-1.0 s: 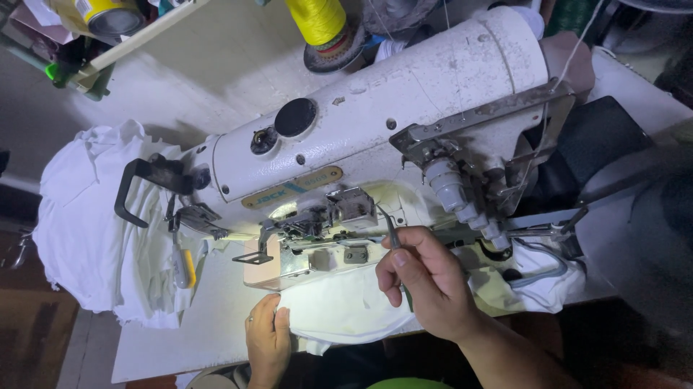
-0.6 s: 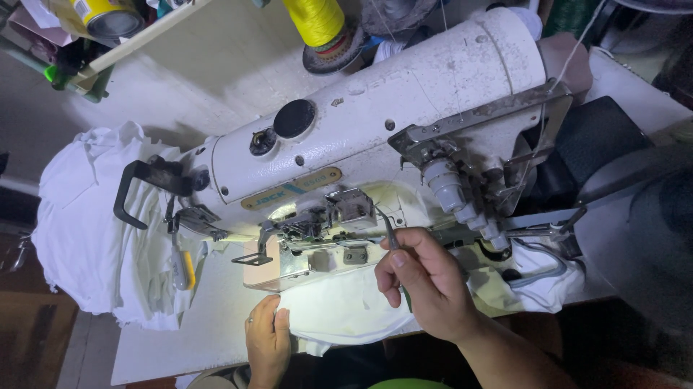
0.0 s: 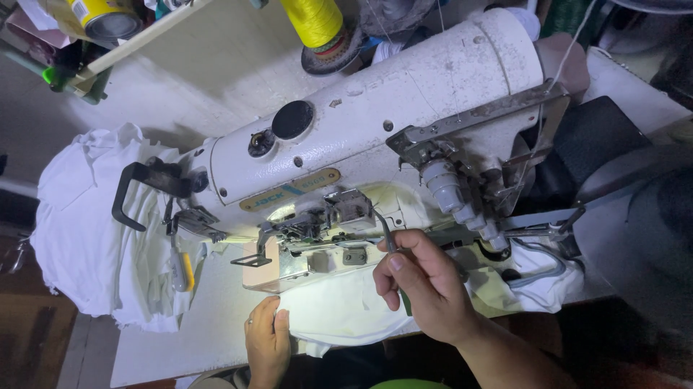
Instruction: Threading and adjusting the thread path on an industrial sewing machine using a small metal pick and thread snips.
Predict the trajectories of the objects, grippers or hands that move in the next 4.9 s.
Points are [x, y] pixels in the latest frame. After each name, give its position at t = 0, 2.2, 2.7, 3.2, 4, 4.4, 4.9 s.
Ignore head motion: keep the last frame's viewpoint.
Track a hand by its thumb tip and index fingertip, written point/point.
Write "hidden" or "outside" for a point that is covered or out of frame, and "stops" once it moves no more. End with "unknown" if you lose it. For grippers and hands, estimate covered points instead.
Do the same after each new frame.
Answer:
curved metal tweezers: [394, 254] [333, 204] [331, 208] [362, 253] [414, 349] [421, 270] [411, 266]
right hand: [395, 260]/[380, 253] [331, 213]/[327, 196] [327, 217]/[327, 205] [352, 264]/[369, 239] [431, 377]/[388, 360] [431, 292]/[404, 265] [419, 278]/[389, 256]

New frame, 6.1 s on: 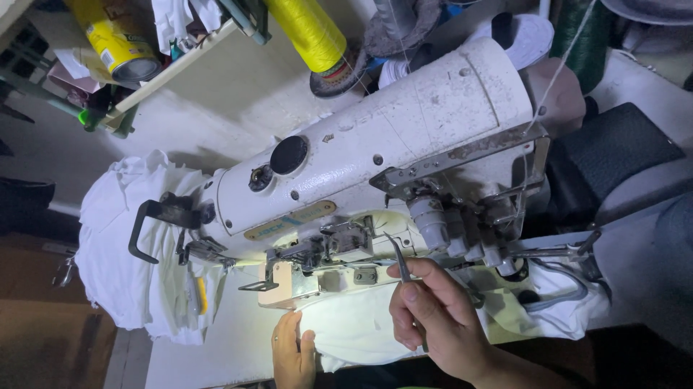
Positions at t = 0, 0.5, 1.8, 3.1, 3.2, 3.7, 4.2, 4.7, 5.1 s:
curved metal tweezers: [407, 283] [405, 283] [400, 284] outside outside [360, 268] [290, 230] [281, 223] [236, 239]
left hand: [307, 332]/[300, 314] [306, 332]/[300, 314] [307, 332]/[301, 314] outside/[400, 363] outside/[407, 369] [380, 377]/[397, 361] [391, 367]/[394, 362] [384, 365]/[393, 359] [372, 371]/[385, 361]
right hand: [410, 292]/[388, 278] [407, 291]/[386, 277] [405, 296]/[383, 281] outside outside [344, 273]/[343, 246] [290, 249]/[295, 245] [282, 249]/[286, 239] [248, 249]/[253, 245]

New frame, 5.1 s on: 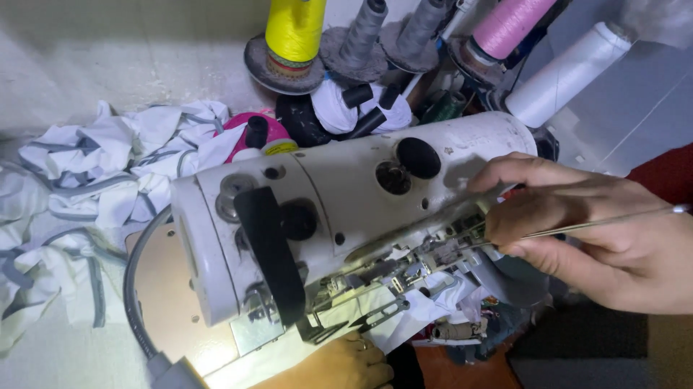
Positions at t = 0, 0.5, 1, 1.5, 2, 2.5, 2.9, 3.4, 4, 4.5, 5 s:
curved metal tweezers: [574, 228] [603, 290] [562, 321] [575, 339] [577, 337] [562, 334] [561, 226] [503, 214] [490, 220] [474, 233] [437, 248]
left hand: [394, 388]/[388, 374] [429, 345]/[423, 310] [432, 323]/[442, 323] [423, 318]/[433, 311] [425, 316]/[435, 308] [425, 310]/[433, 304] [396, 371]/[412, 355] outside outside outside outside
right hand: [517, 245]/[495, 242] [541, 314]/[517, 315] [540, 341]/[525, 341] [549, 357]/[549, 354] [565, 363]/[551, 352] [549, 349]/[546, 348] [558, 273]/[507, 248] [512, 246]/[478, 250] [504, 248]/[520, 254] [497, 246]/[498, 255] [481, 252]/[465, 266]

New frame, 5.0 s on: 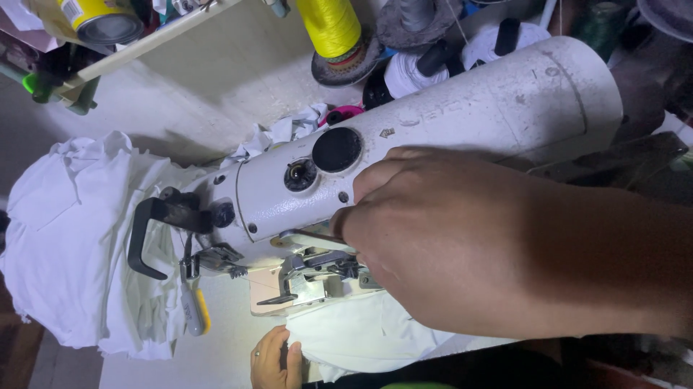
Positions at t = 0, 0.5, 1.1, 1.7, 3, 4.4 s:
curved metal tweezers: [323, 242] [324, 241] [326, 243] [326, 248] [313, 239] [302, 220]
right hand: [394, 252]/[387, 265] [394, 254]/[389, 263] [390, 258]/[391, 265] [388, 256]/[381, 266] [331, 262]/[355, 263] [328, 250]/[367, 262]

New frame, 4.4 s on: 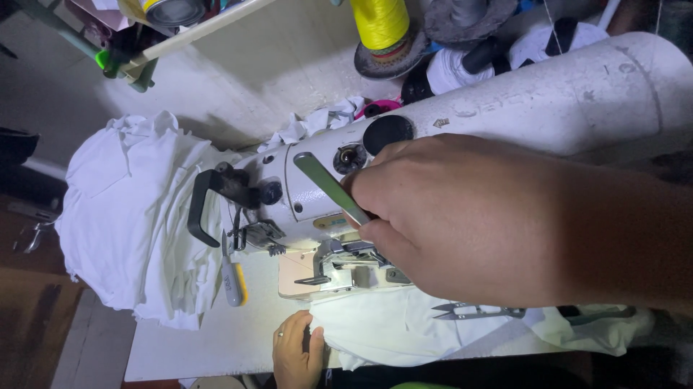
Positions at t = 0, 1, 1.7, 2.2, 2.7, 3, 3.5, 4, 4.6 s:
curved metal tweezers: [341, 198] [346, 191] [358, 173] [350, 176] [358, 189] [329, 180] [289, 236] [309, 248] [301, 256]
right hand: [363, 229]/[400, 243] [357, 238]/[404, 242] [359, 229]/[378, 221] [345, 223]/[359, 219] [363, 230]/[404, 234] [322, 221]/[339, 222] [282, 262]/[315, 268] [308, 264]/[304, 260] [294, 270]/[300, 272]

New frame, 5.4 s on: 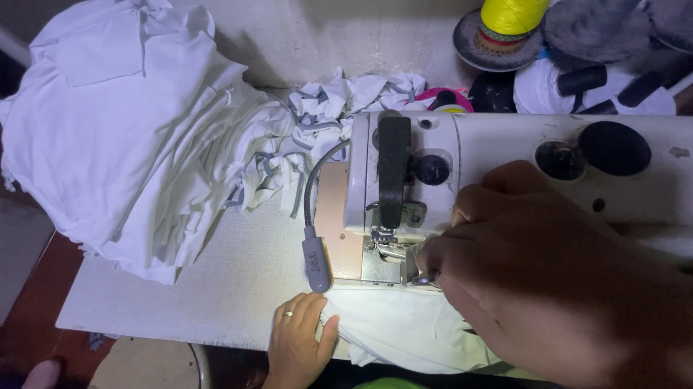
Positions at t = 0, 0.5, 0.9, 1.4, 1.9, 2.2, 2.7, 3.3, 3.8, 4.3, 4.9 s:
curved metal tweezers: [420, 277] [414, 277] [420, 279] [413, 283] [420, 284] [427, 273] [422, 252] [409, 262] [434, 242] [420, 253] [427, 252]
right hand: [448, 273]/[466, 295] [455, 281]/[465, 299] [451, 278]/[442, 291] [453, 287]/[458, 300] [441, 283]/[433, 281] [435, 279]/[425, 272] [414, 270]/[414, 270] [415, 277]/[410, 275] [431, 278]/[424, 268] [420, 281]/[432, 282] [414, 273]/[414, 270]

